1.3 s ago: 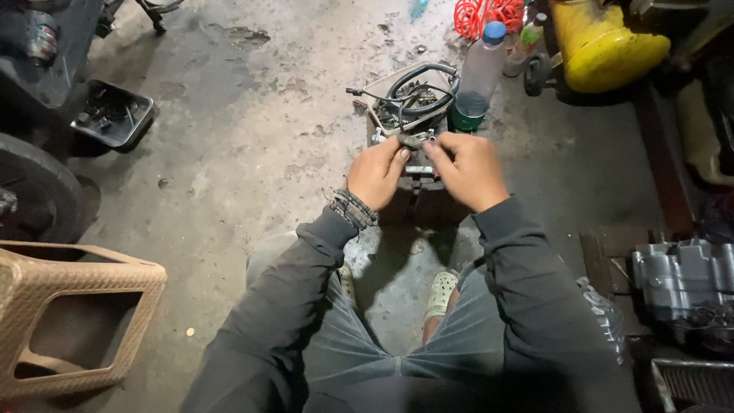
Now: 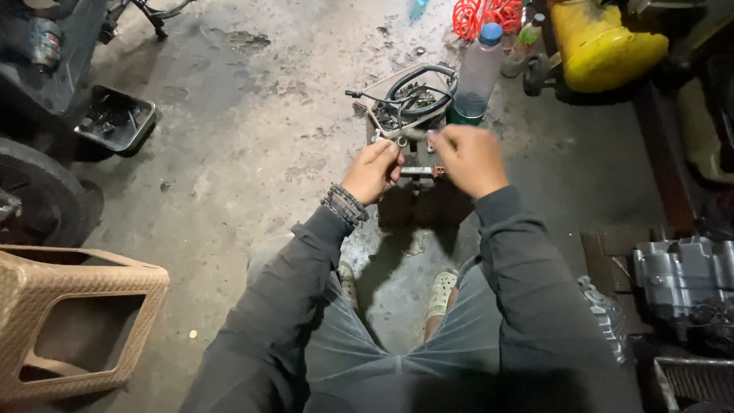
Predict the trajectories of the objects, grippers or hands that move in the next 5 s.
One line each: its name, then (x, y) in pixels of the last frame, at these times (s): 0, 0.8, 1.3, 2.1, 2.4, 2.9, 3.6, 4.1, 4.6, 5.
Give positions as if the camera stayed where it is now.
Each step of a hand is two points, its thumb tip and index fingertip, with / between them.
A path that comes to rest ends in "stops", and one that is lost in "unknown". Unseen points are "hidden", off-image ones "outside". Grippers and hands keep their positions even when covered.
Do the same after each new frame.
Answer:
small dirty toothbrush: (429, 135) (436, 135) (423, 143) (469, 121) (473, 122) (501, 100) (445, 137) (436, 125) (442, 118) (438, 122)
small metal rocker arm: (399, 142) (394, 135) (389, 140) (371, 121) (364, 110) (322, 90) (381, 130) (400, 137) (391, 131) (394, 136)
left hand: (394, 146)/(403, 160) (393, 147)/(402, 149) (390, 147)/(394, 152) (366, 129)/(383, 131) (363, 124)/(376, 117) (320, 102)/(339, 109) (375, 127)/(381, 130) (394, 142)/(402, 153) (386, 137)/(394, 150) (388, 142)/(395, 153)
right hand: (435, 137)/(441, 148) (446, 133)/(446, 142) (434, 144)/(435, 143) (484, 130)/(481, 121) (486, 132)/(485, 124) (509, 118)/(506, 105) (459, 137)/(457, 137) (438, 135)/(436, 130) (454, 124)/(453, 121) (444, 129)/(442, 123)

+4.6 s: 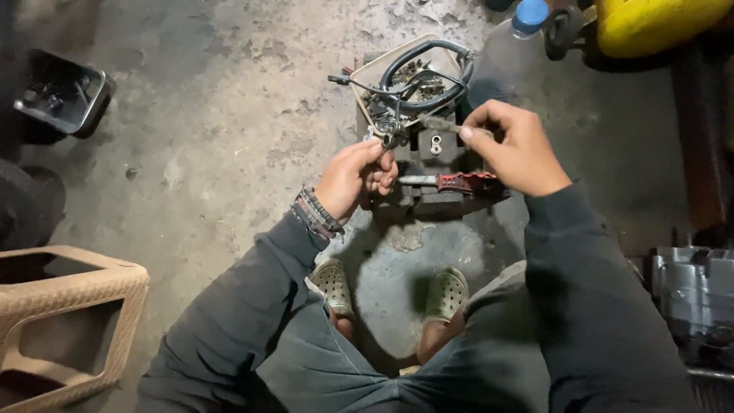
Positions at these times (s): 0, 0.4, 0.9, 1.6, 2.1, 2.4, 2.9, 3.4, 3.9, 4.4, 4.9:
small dirty toothbrush: (452, 127) (447, 134) (422, 159) (421, 148) (418, 151) (419, 152) (425, 152) (451, 128) (429, 140) (431, 143) (438, 145)
small metal rocker arm: (387, 139) (390, 144) (397, 162) (403, 158) (405, 160) (404, 156) (401, 156) (405, 152) (413, 159) (408, 163) (386, 151)
left hand: (381, 147)/(390, 163) (383, 152)/(391, 165) (389, 160)/(392, 172) (411, 172)/(418, 175) (399, 158)/(411, 166) (396, 156)/(411, 160) (392, 152)/(412, 161) (394, 159)/(409, 173) (406, 162)/(419, 179) (408, 166)/(425, 169) (383, 146)/(403, 136)
right hand: (467, 137)/(466, 132) (454, 144)/(452, 135) (431, 161)/(431, 153) (413, 162)/(411, 156) (429, 155)/(432, 153) (431, 155)/(432, 156) (438, 154)/(434, 157) (461, 128)/(460, 146) (419, 157)/(418, 150) (420, 161)/(420, 139) (447, 149)/(447, 144)

